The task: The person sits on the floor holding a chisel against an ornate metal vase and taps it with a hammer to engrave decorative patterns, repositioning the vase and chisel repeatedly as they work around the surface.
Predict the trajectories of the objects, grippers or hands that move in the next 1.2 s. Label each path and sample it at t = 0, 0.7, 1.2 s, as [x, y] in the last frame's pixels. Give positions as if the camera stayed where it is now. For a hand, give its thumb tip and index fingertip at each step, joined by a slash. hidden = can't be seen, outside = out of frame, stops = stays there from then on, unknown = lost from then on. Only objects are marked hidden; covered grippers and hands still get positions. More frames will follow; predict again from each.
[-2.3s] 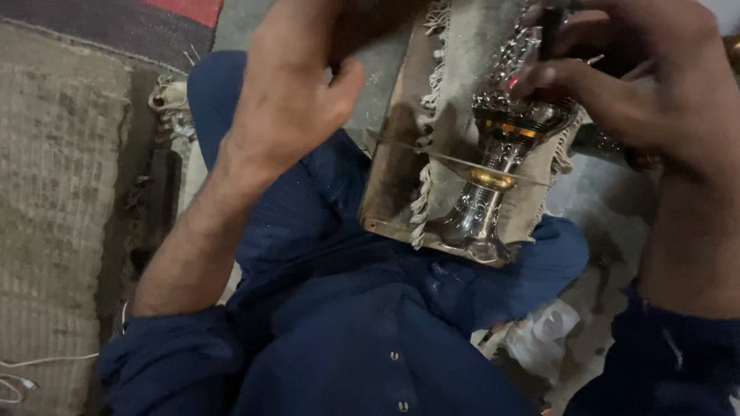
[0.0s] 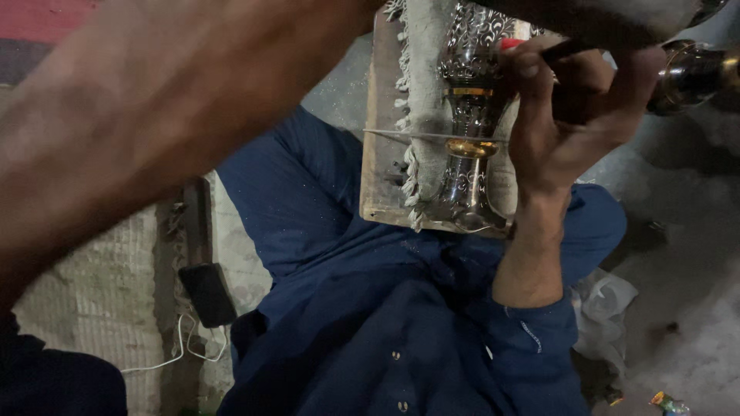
dark metal chisel: [557, 52] [592, 35] [629, 35]
wooden hammering stick: [567, 16] [607, 6] outside
left hand: [312, 35]/outside outside outside
right hand: [536, 57]/[607, 25] [549, 47]/[621, 20] [573, 54]/[655, 16]

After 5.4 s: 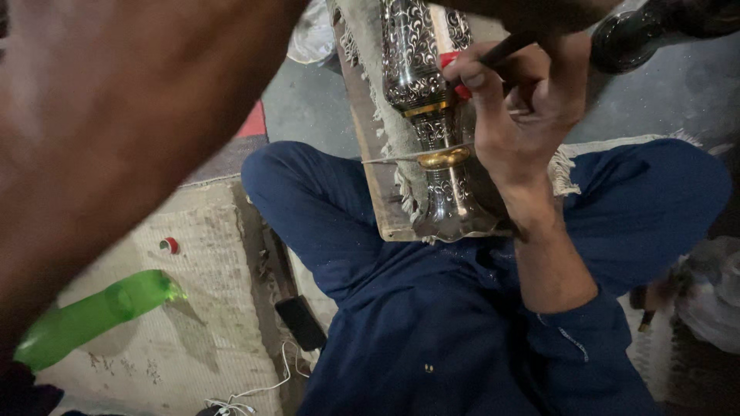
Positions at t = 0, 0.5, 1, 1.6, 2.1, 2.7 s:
dark metal chisel: [499, 53] [513, 36] [569, 10] [618, 20] [538, 55] [365, 84]
wooden hammering stick: hidden hidden outside [317, 159] [317, 159] [301, 112]
right hand: [469, 65]/[521, 20] [474, 53]/[533, 11] [539, 45]/outside [576, 62]/[643, 13] [518, 88]/[556, 59] [365, 91]/[355, 77]

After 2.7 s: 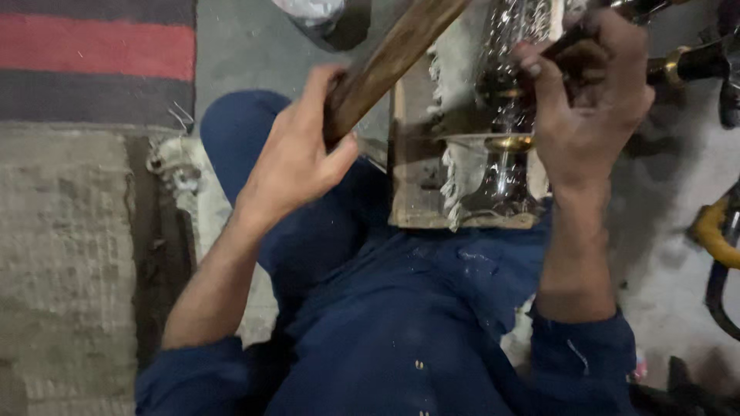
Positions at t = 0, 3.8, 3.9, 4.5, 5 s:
dark metal chisel: [563, 44] [564, 48] [560, 51] [572, 37] [583, 23]
wooden hammering stick: [395, 58] hidden hidden hidden [432, 52]
left hand: [352, 135]/[341, 75] [372, 65]/[373, 67] [364, 68]/[372, 67] unknown
right hand: [538, 53]/[572, 32] [548, 63]/[562, 45] [547, 67]/[555, 51] [554, 63]/[603, 23] [570, 52]/outside

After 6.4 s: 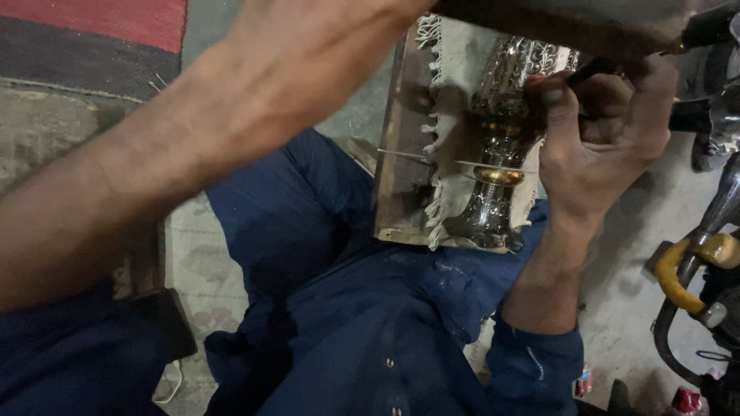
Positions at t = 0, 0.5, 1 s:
dark metal chisel: [587, 72] [589, 68] [587, 55]
wooden hammering stick: [549, 21] outside hidden
left hand: [392, 6]/[400, 8] outside unknown
right hand: [562, 79]/[613, 59] [565, 84]/[612, 63] [565, 81]/[614, 38]

